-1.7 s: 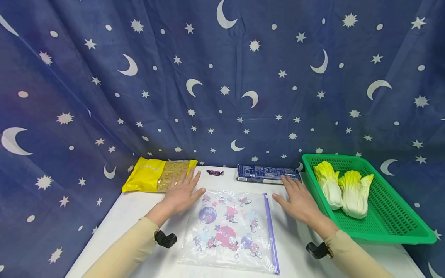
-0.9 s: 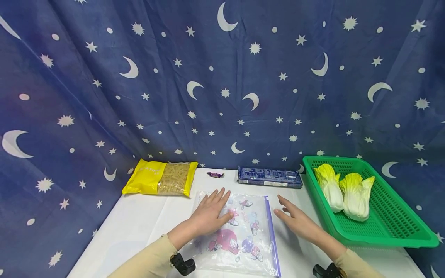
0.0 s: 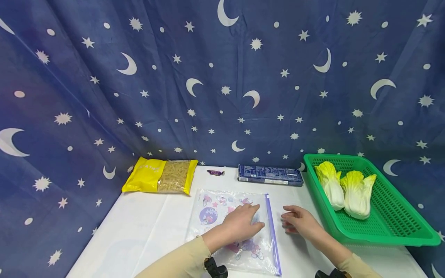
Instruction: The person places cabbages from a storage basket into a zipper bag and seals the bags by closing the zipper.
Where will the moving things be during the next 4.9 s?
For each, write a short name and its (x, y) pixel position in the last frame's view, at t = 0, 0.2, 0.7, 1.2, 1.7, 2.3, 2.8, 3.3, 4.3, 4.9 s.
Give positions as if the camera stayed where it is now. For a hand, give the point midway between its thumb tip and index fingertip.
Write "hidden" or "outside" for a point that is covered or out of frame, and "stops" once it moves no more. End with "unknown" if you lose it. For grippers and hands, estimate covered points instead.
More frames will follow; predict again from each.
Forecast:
clear printed zipper bag with purple zipper: (232, 230) (232, 230) (232, 230) (232, 230) (232, 228) (230, 228) (234, 218) (239, 213) stops
left hand: (260, 214) (266, 218) (274, 222) (270, 224) (261, 226) (256, 213) (257, 212) (246, 201) (236, 191) (237, 191)
right hand: (283, 213) (284, 216) (286, 217) (284, 216) (276, 215) (267, 217) (269, 208) (274, 204) (270, 197) (270, 196)

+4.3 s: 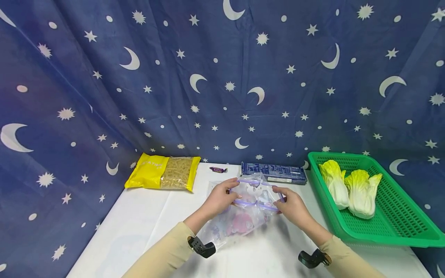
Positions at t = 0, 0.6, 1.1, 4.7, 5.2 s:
left hand: (239, 189) (241, 189) (242, 191) (248, 196) (247, 195)

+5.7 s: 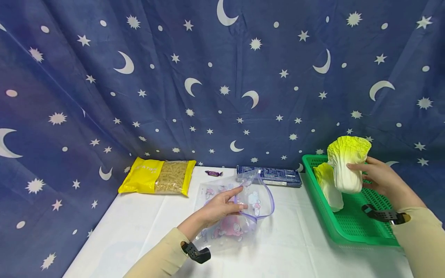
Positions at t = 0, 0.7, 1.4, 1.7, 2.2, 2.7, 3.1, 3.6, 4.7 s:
broad napa cabbage: (348, 164) (311, 163) (274, 188) (273, 199) (273, 207) (274, 211) (273, 211) (270, 208) (260, 204)
left hand: (242, 197) (242, 197) (244, 196) (245, 195) (245, 195) (245, 195) (252, 198) (253, 204) (250, 206)
right hand: (350, 159) (312, 161) (275, 187) (271, 195) (269, 206) (268, 208) (266, 210) (264, 198) (264, 202)

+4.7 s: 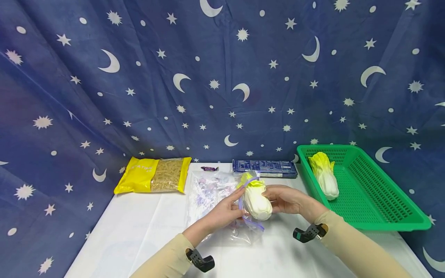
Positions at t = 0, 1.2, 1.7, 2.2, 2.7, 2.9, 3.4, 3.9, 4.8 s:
left hand: (245, 200) (242, 202) (240, 200) (242, 200) (241, 197) (241, 196) (241, 194) (240, 192) (237, 187)
right hand: (259, 195) (254, 196) (253, 198) (254, 199) (251, 201) (254, 199) stops

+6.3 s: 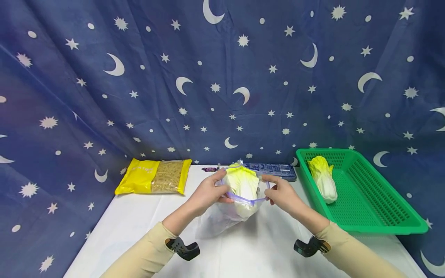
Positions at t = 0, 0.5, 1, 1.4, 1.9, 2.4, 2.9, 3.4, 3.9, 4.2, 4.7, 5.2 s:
clear printed zipper bag with purple zipper: (233, 202) (237, 194) (238, 191) (238, 185) (239, 184) (241, 185) (241, 183) (244, 189) (242, 193) (237, 194) (216, 196) (220, 203)
broad napa cabbage: (243, 189) (243, 180) (240, 175) (239, 172) (240, 170) (240, 174) (240, 172) (242, 196) (240, 205) (231, 206) (199, 209) (201, 215)
left hand: (227, 180) (225, 171) (220, 165) (218, 160) (220, 155) (221, 154) (220, 151) (221, 160) (218, 162) (216, 159) (216, 160) (229, 172)
right hand: (263, 184) (262, 170) (259, 161) (257, 156) (255, 150) (254, 150) (256, 149) (255, 152) (257, 154) (256, 159) (246, 178) (251, 185)

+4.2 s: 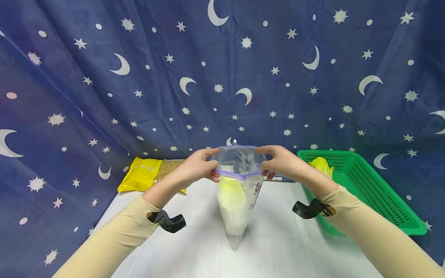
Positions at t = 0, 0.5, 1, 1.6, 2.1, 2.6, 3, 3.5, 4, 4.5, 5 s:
clear printed zipper bag with purple zipper: (238, 193) (218, 195) (221, 201) (230, 205) stops
broad napa cabbage: (233, 204) (201, 207) (203, 213) (205, 209) stops
left hand: (218, 158) (219, 158) (231, 171) (241, 185) (246, 190) (245, 191) (246, 193) stops
right hand: (257, 159) (247, 178) (252, 184) (262, 194) (266, 200) (277, 185) (310, 159) (329, 157) (333, 169) (327, 174) (325, 176)

